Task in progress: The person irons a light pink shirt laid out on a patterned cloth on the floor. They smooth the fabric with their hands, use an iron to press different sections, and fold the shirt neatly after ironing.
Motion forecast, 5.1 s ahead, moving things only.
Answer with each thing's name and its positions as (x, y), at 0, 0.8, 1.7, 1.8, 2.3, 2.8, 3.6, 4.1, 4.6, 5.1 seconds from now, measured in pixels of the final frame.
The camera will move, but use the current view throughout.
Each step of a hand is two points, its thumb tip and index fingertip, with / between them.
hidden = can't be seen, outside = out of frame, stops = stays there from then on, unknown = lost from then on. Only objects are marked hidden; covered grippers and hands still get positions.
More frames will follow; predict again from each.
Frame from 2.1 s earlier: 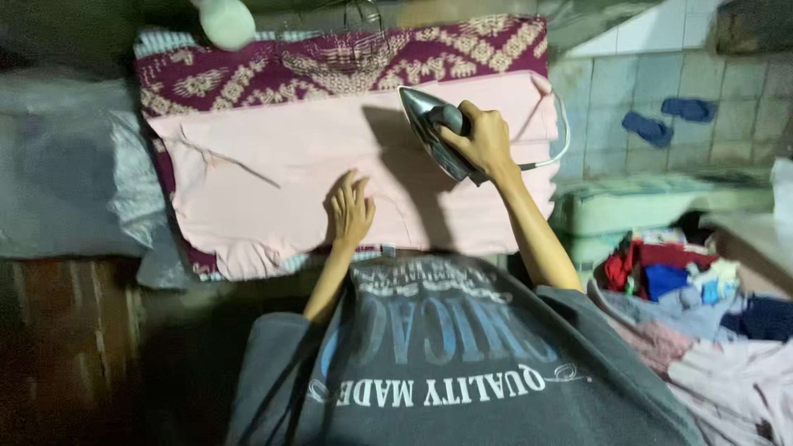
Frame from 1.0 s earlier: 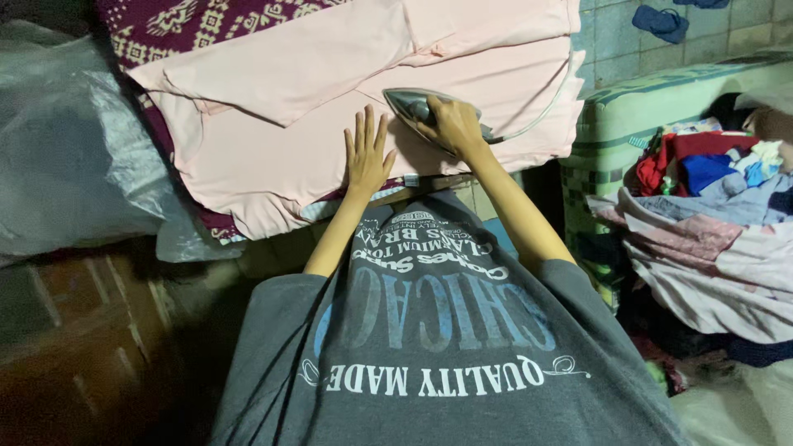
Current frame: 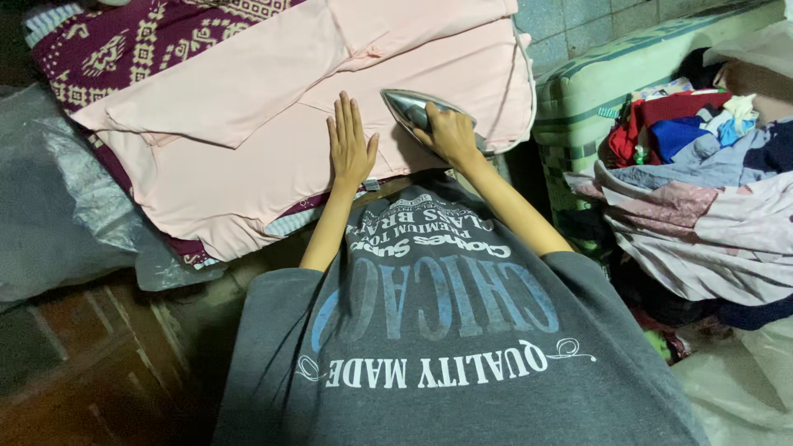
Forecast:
silver and gray clothes iron: (429, 118) (454, 130) (455, 129) (460, 120) (452, 102) (505, 79) (512, 77) (506, 78) (449, 112) (454, 125)
left hand: (377, 135)/(350, 100) (375, 138)/(349, 99) (393, 112)/(381, 75) (396, 113)/(382, 75) (397, 113)/(396, 75) (403, 112)/(395, 72) (440, 111)/(436, 67) (429, 118)/(428, 75) (369, 115)/(360, 78) (363, 118)/(366, 85)
right hand: (415, 131)/(431, 114) (443, 157)/(447, 130) (439, 151)/(455, 136) (442, 140)/(458, 124) (433, 114)/(453, 104) (505, 62)/(518, 63) (516, 55)/(519, 55) (509, 66)/(516, 61) (441, 146)/(443, 126) (446, 156)/(452, 136)

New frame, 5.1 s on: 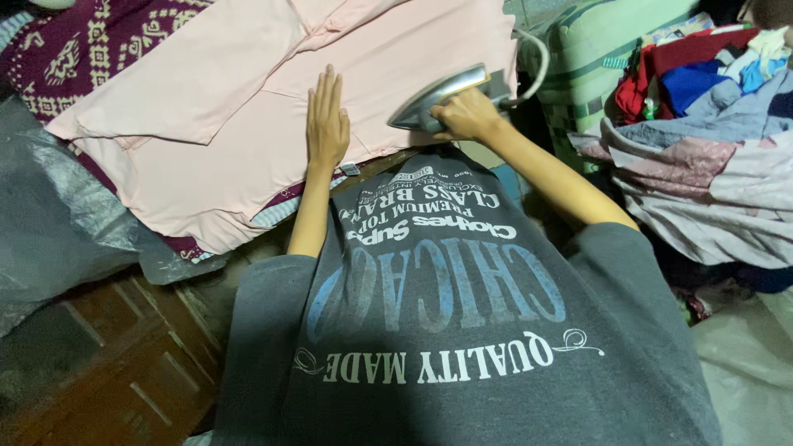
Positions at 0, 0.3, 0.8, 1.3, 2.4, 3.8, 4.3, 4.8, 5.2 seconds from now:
silver and gray clothes iron: (442, 103) (411, 108) (458, 100) (444, 107) (436, 75) (358, 59) (402, 102) (444, 53) (486, 66)
left hand: (341, 110)/(338, 74) (329, 122)/(326, 96) (332, 119)/(335, 105) (334, 118)/(330, 110) (389, 101)/(375, 59) (325, 127)/(296, 101) (349, 108)/(318, 76) (392, 119)/(378, 73) (405, 117)/(391, 71)
right hand: (436, 138)/(442, 115) (403, 143)/(410, 120) (453, 139)/(461, 113) (439, 146)/(443, 117) (428, 85)/(449, 63) (348, 81)/(356, 53) (396, 125)/(407, 108) (437, 48)/(458, 41) (486, 51)/(497, 50)

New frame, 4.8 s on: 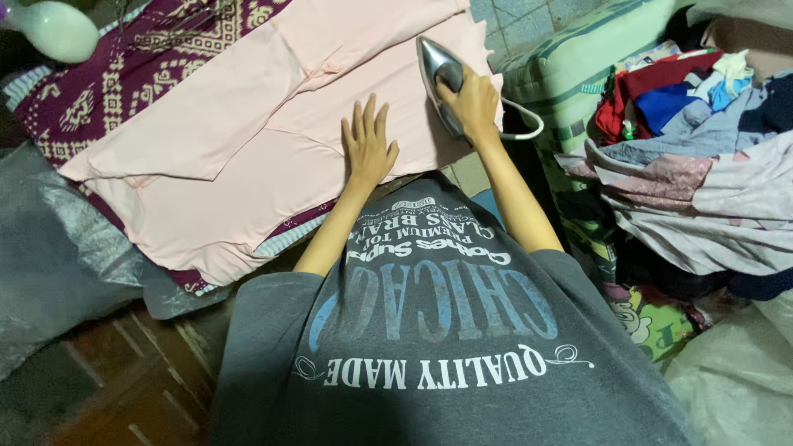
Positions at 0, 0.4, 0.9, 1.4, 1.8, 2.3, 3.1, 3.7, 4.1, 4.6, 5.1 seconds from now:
silver and gray clothes iron: (445, 84) (483, 95) (492, 74) (447, 90) (406, 96) (388, 109) (354, 121) (333, 135) (299, 124) (247, 151) (249, 158)
left hand: (396, 145)/(383, 104) (409, 143)/(396, 101) (412, 136)/(398, 95) (365, 132)/(334, 107) (364, 143)/(328, 118) (314, 168)/(270, 158) (327, 183)/(288, 159) (237, 186)/(215, 199) (229, 188)/(242, 190) (260, 195)/(252, 200) (239, 206)/(239, 210)
right hand: (439, 80)/(457, 73) (483, 82)/(492, 81) (491, 56)/(499, 56) (442, 118)/(441, 91) (404, 115)/(409, 92) (392, 123)/(383, 107) (346, 139)/(353, 121) (335, 159)/(330, 136) (304, 143)/(299, 129) (249, 156)/(239, 147) (247, 182)/(245, 164)

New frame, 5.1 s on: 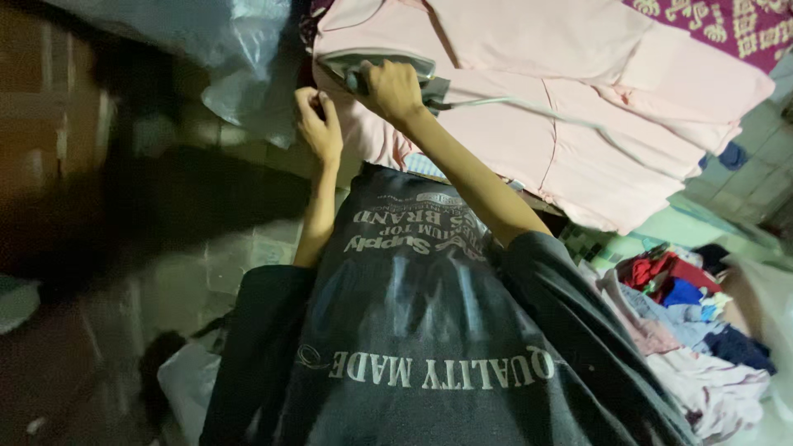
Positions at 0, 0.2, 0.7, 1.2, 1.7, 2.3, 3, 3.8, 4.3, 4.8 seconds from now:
silver and gray clothes iron: (377, 74) (426, 107) (478, 164) (507, 164) (550, 185) (547, 154) (636, 5) outside outside outside
left hand: (323, 93)/(317, 95) (374, 89)/(371, 73) (436, 126)/(458, 96) (453, 134)/(478, 106) (477, 127)/(506, 96) (536, 113)/(564, 97) outside outside outside (420, 94)/(447, 51)
right hand: (351, 86)/(366, 72) (407, 117)/(421, 106) (470, 166)/(485, 164) (511, 157)/(522, 166) (573, 178)/(568, 187) (571, 145)/(563, 156) (637, 32)/(648, 27) outside outside (518, 133)/(549, 136)

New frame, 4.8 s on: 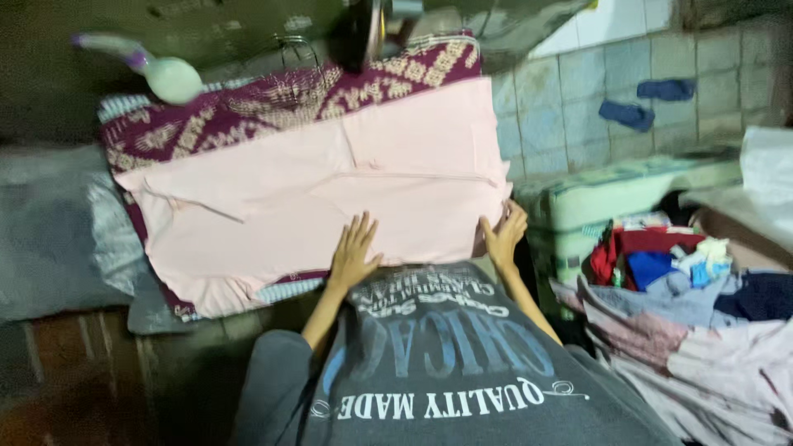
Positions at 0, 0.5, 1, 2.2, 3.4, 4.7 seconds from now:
light pink shirt: (322, 196) (322, 196) (340, 201) (337, 178) (341, 177) (343, 180)
left hand: (382, 258)/(376, 221) (378, 274)/(380, 250) (376, 278)/(380, 257) (350, 169)/(345, 158) (388, 153)/(375, 133) (442, 174)/(437, 140)
right hand: (481, 219)/(508, 201) (504, 235)/(517, 229) (509, 260)/(509, 253) (494, 131)/(498, 103) (526, 148)/(530, 143) (442, 169)/(454, 140)

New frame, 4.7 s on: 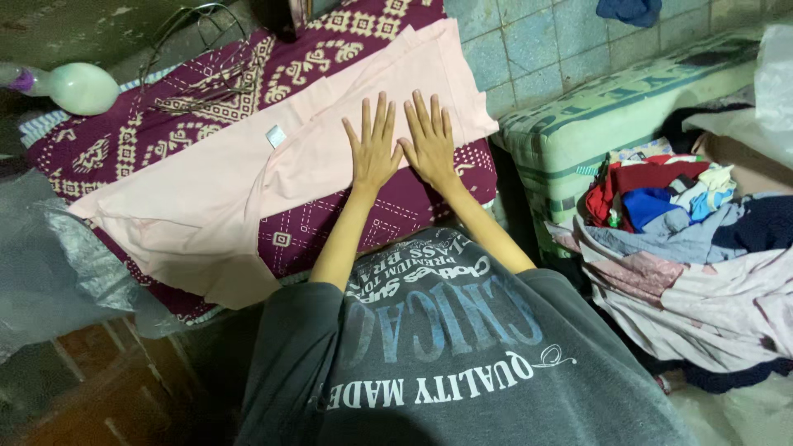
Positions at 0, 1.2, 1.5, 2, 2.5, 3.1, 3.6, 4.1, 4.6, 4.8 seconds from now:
light pink shirt: (292, 161) (281, 151) (296, 149) (337, 119) (329, 133) (343, 130) (327, 117) (337, 124) (338, 136) (344, 132)
left hand: (402, 142)/(390, 102) (374, 144)/(348, 111) (319, 170)/(304, 142) (230, 231)/(227, 214) (243, 243)/(229, 220) (220, 212)/(219, 208) (205, 213)/(206, 222) (219, 218)/(197, 221) (300, 193)/(290, 167) (291, 200)/(278, 173)
right hand: (399, 139)/(408, 102) (398, 105)/(405, 65) (347, 149)/(345, 110) (323, 228)/(335, 215) (318, 209)/(320, 198) (264, 171)/(269, 157) (277, 151)/(285, 140) (267, 136)/(265, 135) (226, 159)/(223, 125) (308, 125)/(300, 122)

